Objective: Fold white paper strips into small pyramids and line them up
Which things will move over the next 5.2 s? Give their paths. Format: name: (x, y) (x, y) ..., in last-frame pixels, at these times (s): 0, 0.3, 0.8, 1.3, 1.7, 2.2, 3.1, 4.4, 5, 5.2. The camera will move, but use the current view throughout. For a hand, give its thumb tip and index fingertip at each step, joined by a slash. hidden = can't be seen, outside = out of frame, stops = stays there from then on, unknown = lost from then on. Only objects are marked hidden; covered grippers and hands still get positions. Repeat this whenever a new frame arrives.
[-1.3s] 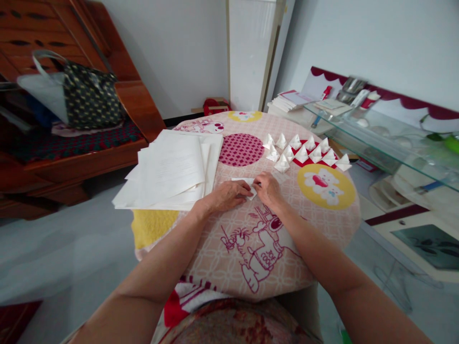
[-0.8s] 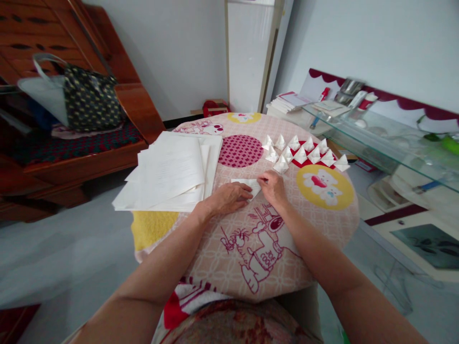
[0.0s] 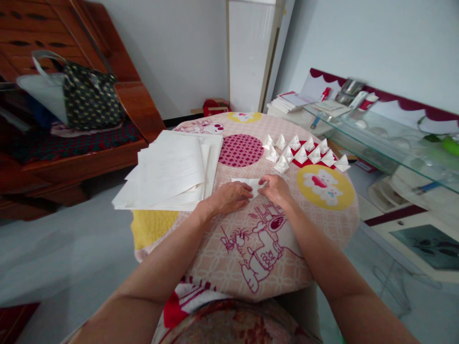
left hand: (245, 201)/(251, 201) (246, 201)/(251, 202) (245, 194)/(253, 198) (241, 193)/(253, 198) (244, 196)/(252, 200) (252, 196)/(251, 199) (249, 197)/(254, 195) (249, 197)/(253, 195) (249, 197)/(253, 192) (249, 197)/(253, 178)
right hand: (260, 191)/(258, 185) (268, 183)/(265, 182) (257, 194)/(255, 195) (253, 197)/(253, 199) (257, 193)/(256, 195) (258, 183)/(252, 179) (260, 183)/(253, 181) (265, 181)/(255, 175) (262, 184)/(257, 188) (262, 185)/(258, 190)

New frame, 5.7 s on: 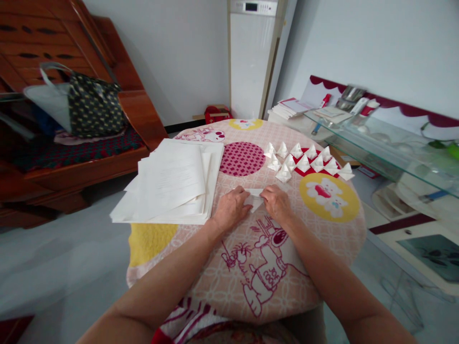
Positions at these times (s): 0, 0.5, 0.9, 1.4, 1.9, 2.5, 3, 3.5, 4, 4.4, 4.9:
left hand: (249, 206)/(249, 200) (248, 207)/(246, 207) (249, 207)/(247, 204) (248, 207)/(246, 207) (250, 208)/(252, 200) (250, 208)/(251, 202) (248, 193)/(242, 193) (230, 192)/(239, 187) (240, 199)/(243, 191) (243, 197)/(245, 196) (241, 190)/(249, 192)
right hand: (265, 197)/(261, 202) (264, 199)/(261, 207) (263, 201)/(262, 209) (266, 203)/(261, 208) (257, 194)/(256, 196) (264, 190)/(261, 191) (254, 196)/(253, 198) (258, 198)/(255, 197) (265, 198)/(263, 190) (264, 196)/(264, 193) (270, 190)/(266, 193)

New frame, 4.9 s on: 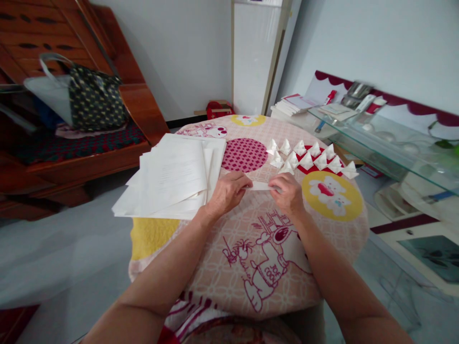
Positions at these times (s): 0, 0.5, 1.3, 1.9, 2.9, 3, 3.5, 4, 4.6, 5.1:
small folded white paper: (260, 186) (255, 195) stops
left hand: (243, 187)/(251, 189) (241, 202)/(247, 204) (239, 194)/(237, 198) (239, 195)/(238, 197) (239, 195)/(248, 195) (240, 197)/(251, 201) (243, 200)/(257, 202) (244, 199)/(256, 202) (247, 198)/(255, 199) (246, 197)/(250, 195)
right hand: (273, 188)/(268, 190) (267, 204)/(265, 211) (266, 197)/(266, 202) (265, 197)/(266, 201) (265, 196)/(266, 197) (267, 196)/(268, 196) (261, 197)/(258, 199) (267, 200)/(263, 200) (260, 197)/(258, 199) (261, 198)/(258, 199)

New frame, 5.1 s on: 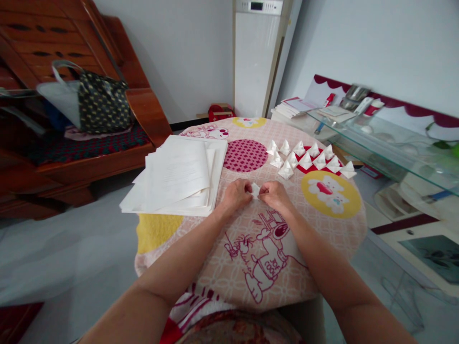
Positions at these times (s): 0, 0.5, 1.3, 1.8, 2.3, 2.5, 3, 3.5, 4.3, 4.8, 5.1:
small folded white paper: (255, 190) (252, 192) (256, 190) (258, 183) (259, 180) (258, 182) (257, 187) (259, 188) (257, 189) (254, 184) (252, 180)
left hand: (247, 196)/(251, 193) (234, 197)/(247, 190) (244, 193)/(247, 175) (252, 181)/(248, 180) (252, 182)/(252, 180) (255, 183)/(251, 182) (257, 184)/(253, 187) (258, 183)/(254, 189) (257, 185)/(254, 189) (248, 184)/(250, 183) (250, 182)/(247, 185)
right hand: (261, 196)/(258, 197) (261, 197)/(259, 197) (258, 191)/(258, 188) (262, 187)/(264, 185) (262, 183)/(261, 188) (260, 185)/(260, 191) (260, 184)/(261, 190) (260, 185)/(261, 192) (260, 185)/(261, 192) (260, 185)/(263, 196) (258, 187)/(257, 192)

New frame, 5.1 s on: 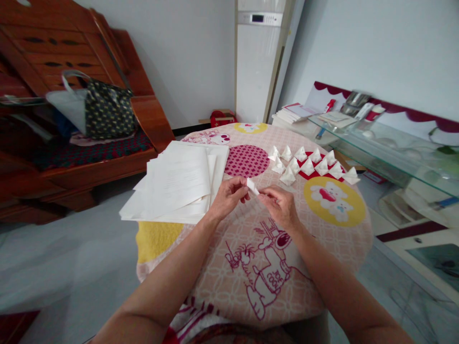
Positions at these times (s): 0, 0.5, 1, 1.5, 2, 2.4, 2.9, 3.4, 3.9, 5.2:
small folded white paper: (253, 187) (256, 205) (259, 204) (259, 201) (261, 203) (263, 203) (261, 203) (262, 206) (270, 197) (258, 200)
left hand: (252, 189)/(249, 192) (257, 200)/(256, 200) (259, 200)/(257, 202) (265, 203)/(258, 197) (261, 200)/(256, 203) (261, 195)/(260, 197) (260, 193)/(258, 198) (264, 195)/(259, 201) (260, 197)/(254, 203) (263, 201)/(256, 197)
right hand: (260, 195)/(259, 199) (262, 196)/(260, 197) (265, 201)/(263, 203) (264, 194)/(262, 199) (262, 195)/(264, 201) (265, 197)/(266, 202) (266, 192)/(267, 202) (266, 195)/(268, 205) (285, 183)/(286, 190) (265, 196)/(263, 198)

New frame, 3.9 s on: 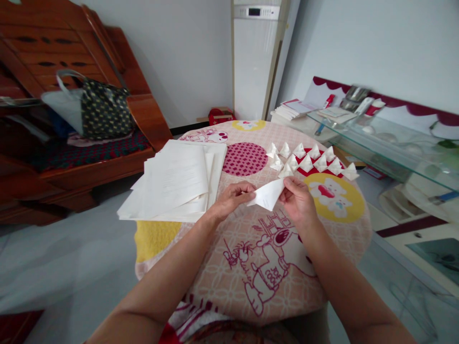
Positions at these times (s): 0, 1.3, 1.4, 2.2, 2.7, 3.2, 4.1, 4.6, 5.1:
small folded white paper: (268, 195) (255, 197) (256, 198) (259, 203) (260, 204) (258, 200) (257, 208) stops
left hand: (258, 195)/(252, 201) (260, 198)/(254, 195) (262, 200)/(255, 194) (261, 198)/(254, 198) (261, 200)/(255, 203) (258, 190)/(253, 198) (256, 202)/(247, 209) (250, 204)/(250, 204) (250, 204)/(249, 202)
right hand: (283, 180)/(284, 187) (262, 193)/(260, 195) (262, 192)/(262, 197) (260, 193)/(262, 201) (261, 196)/(264, 202) (263, 193)/(264, 199) (261, 207)/(263, 210) (261, 206)/(263, 206) (264, 208)/(264, 206)

